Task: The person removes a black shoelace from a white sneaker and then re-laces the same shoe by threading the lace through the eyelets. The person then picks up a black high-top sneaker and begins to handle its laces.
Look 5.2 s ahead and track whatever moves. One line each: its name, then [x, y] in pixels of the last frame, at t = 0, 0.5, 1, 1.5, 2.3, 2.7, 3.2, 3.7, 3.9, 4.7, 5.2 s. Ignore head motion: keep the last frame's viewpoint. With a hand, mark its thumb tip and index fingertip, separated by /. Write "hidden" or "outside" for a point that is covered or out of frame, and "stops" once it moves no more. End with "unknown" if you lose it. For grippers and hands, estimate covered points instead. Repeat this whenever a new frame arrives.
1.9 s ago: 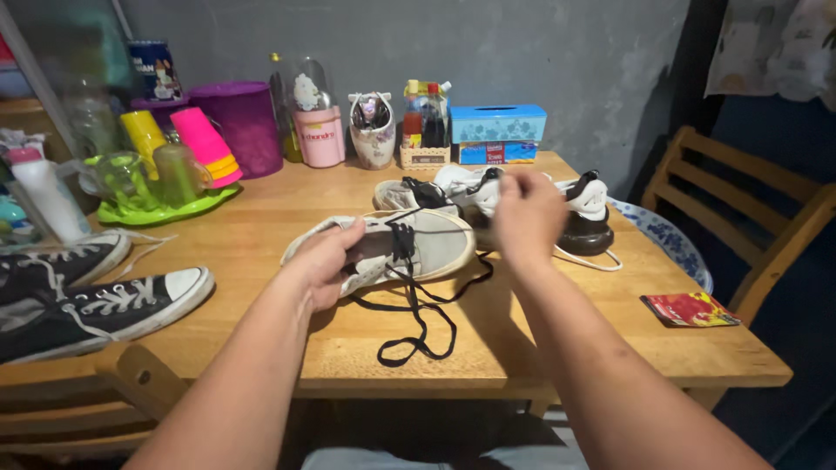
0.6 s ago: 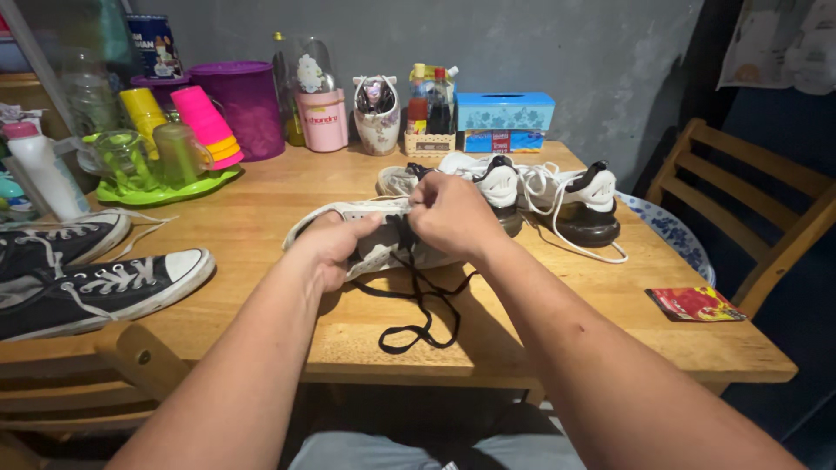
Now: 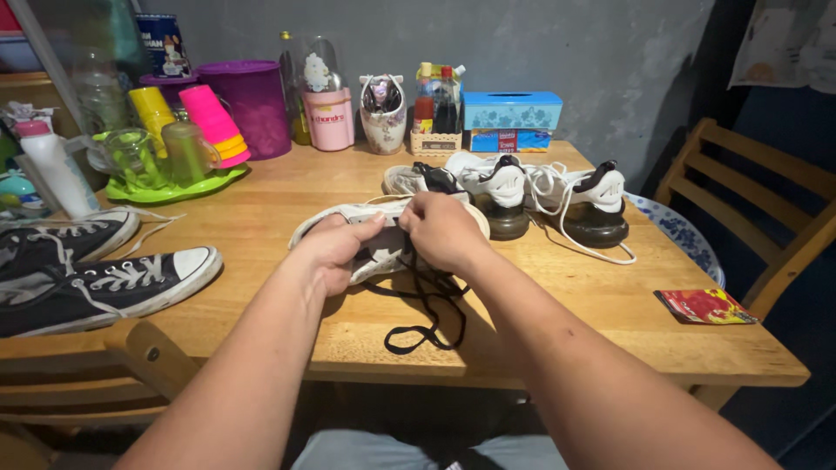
left hand: [383, 216]/[392, 213] [377, 218]/[389, 213] [382, 225]/[388, 218] [383, 232]/[386, 225] [381, 229]/[387, 220] [379, 239]/[393, 223] [380, 230]/[392, 222] [389, 232]/[395, 223] [387, 227]/[390, 222] [379, 218]/[386, 215] [386, 218]/[387, 215]
right hand: [402, 216]/[410, 220] [398, 214]/[410, 225] [397, 222]/[406, 227] [394, 226]/[407, 234] [401, 218]/[401, 231] [399, 228]/[403, 222] [391, 227]/[390, 224] [391, 221]/[390, 212] [386, 220]/[389, 212] [400, 216]/[398, 211] [397, 217]/[400, 211]

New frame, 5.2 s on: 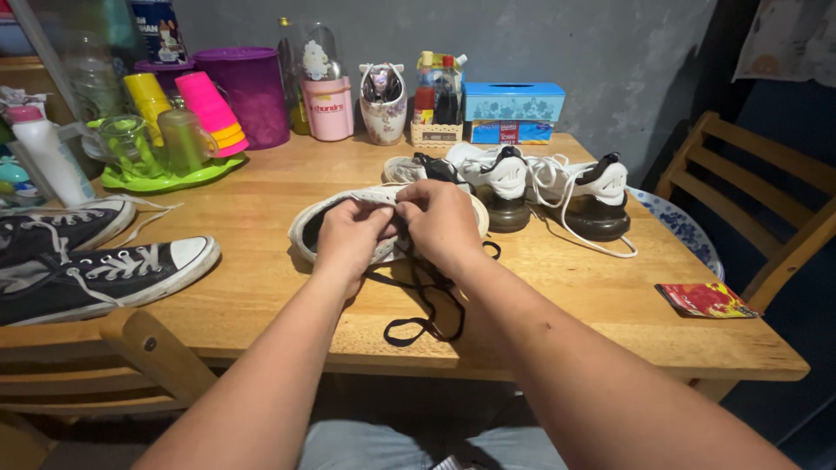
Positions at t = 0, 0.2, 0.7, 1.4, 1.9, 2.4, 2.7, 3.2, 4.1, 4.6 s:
right hand: [401, 206]/[403, 199] [404, 203]/[405, 198] [396, 209]/[398, 196] [401, 204]/[402, 196] [396, 207]/[397, 198] [398, 202]/[394, 200] [412, 194]/[412, 180] [478, 174]/[468, 168] [406, 221]/[423, 233] [422, 217]/[424, 223]

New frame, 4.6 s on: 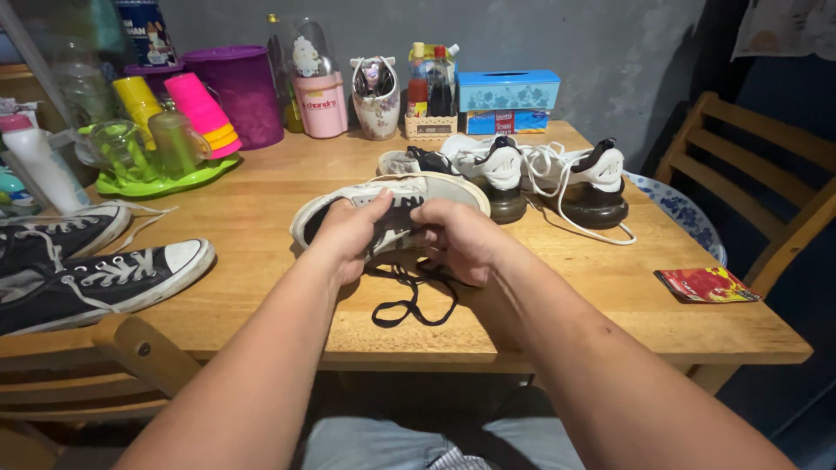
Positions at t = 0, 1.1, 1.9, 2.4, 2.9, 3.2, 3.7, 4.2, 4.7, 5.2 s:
white and grey canvas sneaker: [389, 217] [378, 218] [374, 219] [375, 219] [376, 218] [374, 216] [376, 208] [374, 205] [375, 219] [376, 219]
black shoelace: [413, 278] [407, 267] [389, 285] [398, 267] [403, 254] [393, 270] [415, 241] [405, 250] [396, 251] [388, 262]
left hand: [387, 190]/[392, 199] [363, 189]/[371, 196] [365, 195]/[371, 205] [364, 198]/[371, 204] [365, 198]/[374, 206] [369, 195]/[378, 209] [367, 189]/[375, 207] [381, 232]/[380, 218] [378, 233]/[382, 230] [379, 232]/[384, 232]
right hand: [414, 214]/[417, 220] [469, 114]/[442, 164] [385, 251]/[403, 246] [488, 125]/[491, 137] [476, 177]/[501, 162] [397, 240]/[406, 216] [473, 160]/[469, 168] [428, 217]/[431, 218] [377, 254]/[393, 234] [379, 236]/[389, 228]

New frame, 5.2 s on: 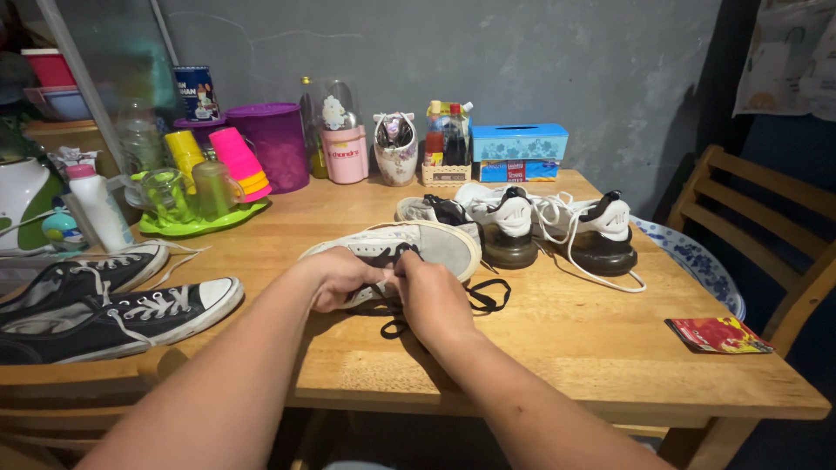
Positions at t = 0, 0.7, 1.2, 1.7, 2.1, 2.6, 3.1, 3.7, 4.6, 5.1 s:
black shoelace: [400, 303] [404, 298] [405, 306] [410, 306] [407, 308] [408, 305] [423, 304] [424, 312] [412, 304] [429, 289]
left hand: [393, 273]/[397, 273] [396, 277]/[408, 272] [403, 271]/[413, 282] [394, 269]/[404, 269] [390, 263]/[399, 265] [395, 264]/[403, 268] [393, 275]/[401, 272] [387, 265]/[406, 260] [367, 232]/[392, 247] [369, 236]/[392, 247]
right hand: [392, 278]/[402, 271] [398, 283]/[409, 281] [406, 282]/[415, 283] [412, 279]/[419, 281] [409, 281]/[420, 278] [414, 287]/[424, 277] [487, 231]/[485, 247] [407, 261]/[416, 270] [431, 261]/[429, 272] [458, 241]/[461, 246]

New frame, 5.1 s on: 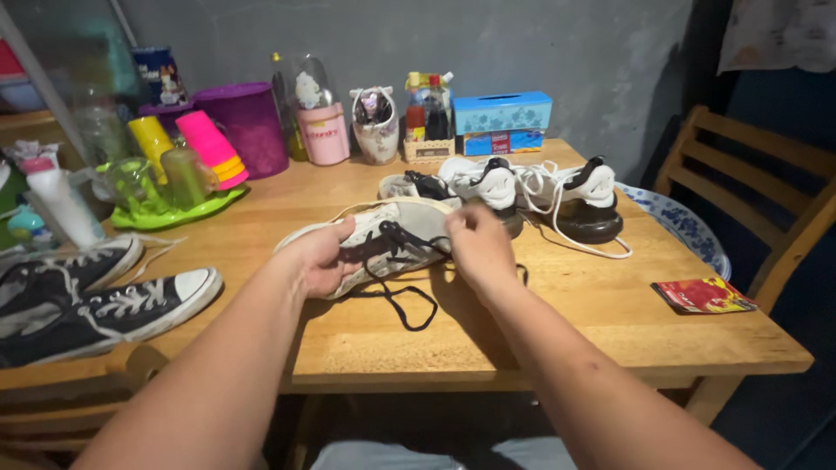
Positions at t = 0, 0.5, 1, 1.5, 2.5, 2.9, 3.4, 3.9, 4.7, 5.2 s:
black shoelace: [415, 268] [426, 283] [417, 260] [489, 265] [434, 261] [494, 265] [487, 268] [446, 267] [495, 267] [489, 264]
left hand: [352, 218]/[376, 228] [356, 216]/[382, 230] [354, 221]/[376, 229] [356, 220]/[382, 231] [355, 224]/[382, 232] [341, 200]/[378, 224] [345, 259]/[343, 238] [338, 240]/[367, 218] [354, 249]/[367, 223] [357, 247]/[364, 224]
right hand: [441, 217]/[445, 222] [406, 231]/[411, 230] [458, 209]/[464, 201] [390, 242]/[407, 234] [494, 182]/[498, 188] [411, 242]/[414, 223] [399, 238]/[408, 245] [497, 213]/[484, 220] [396, 234]/[400, 228] [399, 226]/[410, 232]

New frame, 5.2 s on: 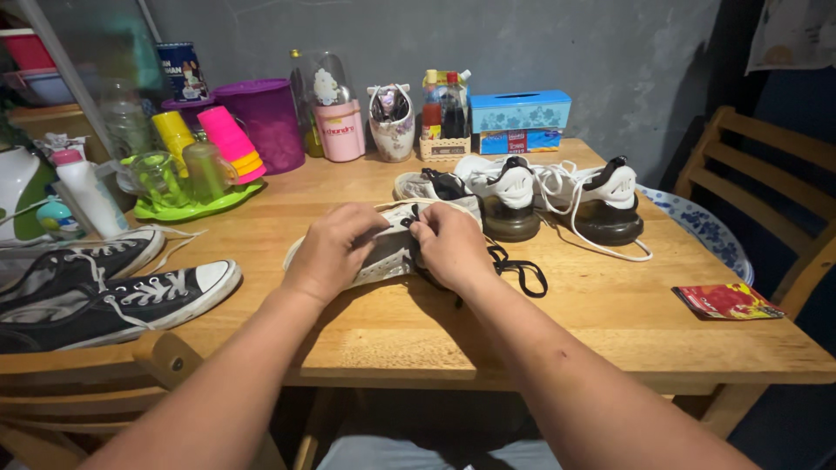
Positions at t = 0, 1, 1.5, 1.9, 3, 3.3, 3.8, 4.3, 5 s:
black shoelace: [503, 265] [500, 268] [495, 265] [496, 267] [493, 266] [444, 274] [433, 269] [433, 284] [429, 284]
left hand: [372, 243]/[380, 221] [374, 235]/[388, 219] [381, 228]/[384, 215] [378, 225]/[378, 206] [388, 227]/[391, 217] [387, 226]/[391, 217] [379, 218]/[384, 208] [396, 232]/[404, 214] [387, 230]/[393, 225]
right hand: [413, 225]/[425, 230] [420, 219]/[422, 230] [421, 222]/[437, 201] [403, 234]/[393, 216] [407, 228]/[412, 215] [438, 201]/[439, 195] [427, 221]/[455, 219] [416, 235]/[431, 229] [408, 235]/[426, 241]

